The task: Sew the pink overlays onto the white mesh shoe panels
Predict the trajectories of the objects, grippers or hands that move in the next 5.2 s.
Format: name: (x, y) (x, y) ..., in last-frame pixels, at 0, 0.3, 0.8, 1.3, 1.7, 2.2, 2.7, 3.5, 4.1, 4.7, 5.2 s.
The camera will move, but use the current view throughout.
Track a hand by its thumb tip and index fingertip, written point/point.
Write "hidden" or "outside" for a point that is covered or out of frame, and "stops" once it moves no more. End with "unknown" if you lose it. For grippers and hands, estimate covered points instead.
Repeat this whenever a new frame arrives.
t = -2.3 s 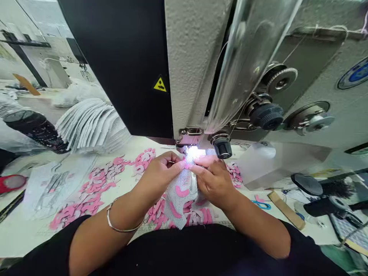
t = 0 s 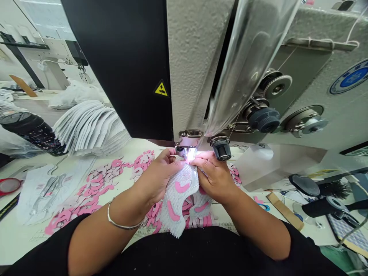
white mesh shoe panel with pink overlays: (181, 192) (178, 189) (179, 188) (183, 189) (181, 182) (179, 178) (180, 177) (182, 178) (169, 190) (178, 192) (181, 193)
left hand: (188, 162)/(183, 156) (183, 165)/(178, 156) (174, 169)/(170, 159) (175, 179)/(179, 172) (169, 168)/(173, 165) (168, 161)/(174, 158) (172, 160)/(175, 158) (175, 173)/(179, 166) (176, 169)/(173, 173) (181, 173)/(180, 164) (183, 175)/(184, 164)
right hand: (197, 167)/(189, 162) (194, 168)/(188, 160) (192, 174)/(189, 162) (192, 171)/(189, 160) (189, 174)/(189, 159) (193, 178)/(189, 165) (190, 181)/(187, 165) (191, 179)/(187, 165) (215, 165)/(211, 165) (213, 193)/(213, 189) (212, 196)/(211, 195)

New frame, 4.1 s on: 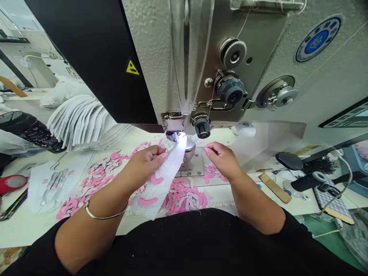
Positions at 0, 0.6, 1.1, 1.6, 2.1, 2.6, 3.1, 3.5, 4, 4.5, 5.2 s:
white mesh shoe panel with pink overlays: (163, 175) (172, 176) (173, 176) (178, 172) (180, 175) (179, 177) (179, 175) (176, 176) (162, 163) (170, 163) (171, 158)
small pink overlay piece: hidden hidden hidden (190, 157) (180, 154) (180, 154) (179, 154) (179, 152) (178, 150) (177, 150) (178, 147)
left hand: (168, 155)/(166, 160) (172, 158)/(173, 151) (174, 160)/(175, 150) (176, 159)/(174, 157) (177, 160)/(175, 161) (177, 153)/(175, 161) (178, 158)/(176, 159) (178, 153)/(175, 158) (179, 151)/(178, 147) (177, 149)/(177, 146) (178, 146)/(179, 145)
right hand: (207, 150)/(204, 151) (208, 177)/(208, 174) (207, 180)/(206, 179) (192, 152)/(196, 154) (183, 148)/(185, 151) (184, 149)/(186, 151) (184, 148)/(186, 151) (185, 149)/(186, 147) (190, 159)/(179, 149) (189, 158)/(179, 151) (189, 155)/(180, 149)

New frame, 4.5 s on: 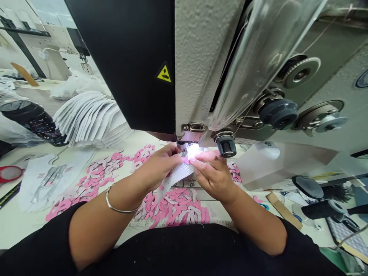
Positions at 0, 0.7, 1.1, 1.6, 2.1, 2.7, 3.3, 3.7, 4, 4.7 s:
white mesh shoe panel with pink overlays: (178, 173) (179, 168) (179, 168) (180, 168) (179, 168) (195, 159) (195, 160) (194, 159) (194, 160) (192, 162)
left hand: (186, 158)/(185, 155) (188, 156)/(188, 154) (188, 156)/(187, 153) (189, 156)/(188, 154) (187, 157)/(189, 154) (191, 168)/(192, 156) (185, 166)/(193, 159) (184, 166)/(193, 159) (183, 165)/(192, 159) (181, 165)/(189, 158)
right hand: (198, 170)/(188, 161) (197, 167)/(189, 159) (196, 166)/(189, 159) (197, 165)/(189, 158) (197, 165)/(189, 157) (205, 159)/(205, 150) (203, 163)/(197, 155) (203, 164)/(195, 158) (203, 164)/(196, 161) (205, 165)/(194, 163)

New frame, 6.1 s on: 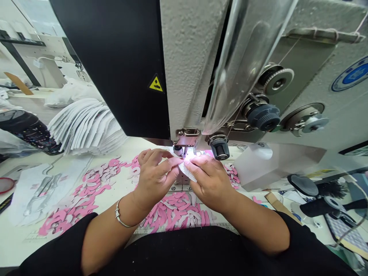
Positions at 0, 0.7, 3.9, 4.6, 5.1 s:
white mesh shoe panel with pink overlays: (186, 168) (184, 169) (168, 146) stops
white mesh shoe panel with silver print: (44, 190) (44, 190) (38, 182) (85, 193) (150, 210)
left hand: (176, 164)/(182, 161) (175, 165)/(180, 162) (80, 175)/(68, 169) unknown
right hand: (192, 175)/(185, 163) (189, 178)/(183, 162) (223, 201)/(221, 199) (222, 202)/(217, 200) (181, 231)/(174, 192)

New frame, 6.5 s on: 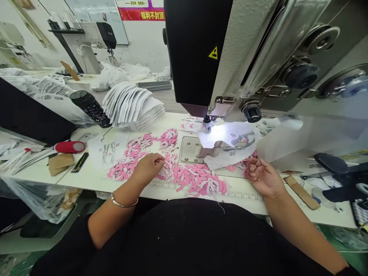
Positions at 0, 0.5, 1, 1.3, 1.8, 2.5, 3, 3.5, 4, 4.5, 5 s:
white mesh shoe panel with silver print: (229, 143) (229, 143) (229, 143) (229, 143) (225, 140) (220, 140) (220, 139) (220, 138) (213, 140) (210, 146) (211, 148)
curved pink overlay piece: hidden hidden (202, 172) (201, 160) (206, 136) (208, 135) stops
thin metal tweezers: hidden hidden (214, 174) (217, 163) hidden hidden hidden hidden hidden hidden hidden
left hand: (164, 161)/(164, 161) (168, 165)/(173, 166) (200, 172)/(199, 172) (203, 157)/(197, 155) (209, 133)/(204, 135) (210, 135)/(202, 138) (210, 135)/(205, 139) (212, 134)/(203, 134) (213, 131)/(205, 131) stops
right hand: (259, 158)/(250, 161) (255, 161)/(249, 162) (205, 177)/(209, 177) (203, 163)/(207, 170) (217, 146)/(214, 141) (215, 147)/(211, 142) (216, 148)/(210, 145) (216, 147)/(210, 145) (217, 142)/(211, 142) stops

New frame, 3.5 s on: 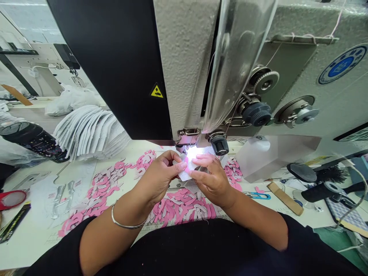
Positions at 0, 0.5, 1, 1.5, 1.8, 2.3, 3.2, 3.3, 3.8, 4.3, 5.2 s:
white mesh shoe panel with silver print: (200, 159) (194, 162) (191, 169) (193, 171) (192, 169) (202, 164) (207, 168) (205, 169) (196, 170) (208, 162) (208, 159)
thin metal tweezers: hidden hidden hidden hidden hidden hidden hidden hidden hidden (212, 198) (202, 195)
left hand: (189, 162)/(179, 162) (189, 158)/(181, 158) (190, 158)/(182, 157) (190, 160)/(183, 155) (188, 158)/(182, 152) (184, 156)/(180, 158) (178, 159)/(174, 156) (181, 172)/(176, 167) (184, 170)/(179, 175) (182, 159)/(178, 162) (185, 198)/(184, 201)
right hand: (196, 174)/(188, 175) (195, 169)/(189, 171) (197, 167)/(190, 170) (197, 165)/(190, 167) (196, 164)/(189, 162) (195, 168)/(187, 159) (197, 167)/(190, 160) (197, 166)/(190, 161) (204, 165)/(198, 158) (208, 196)/(201, 196) (192, 198)/(191, 194)

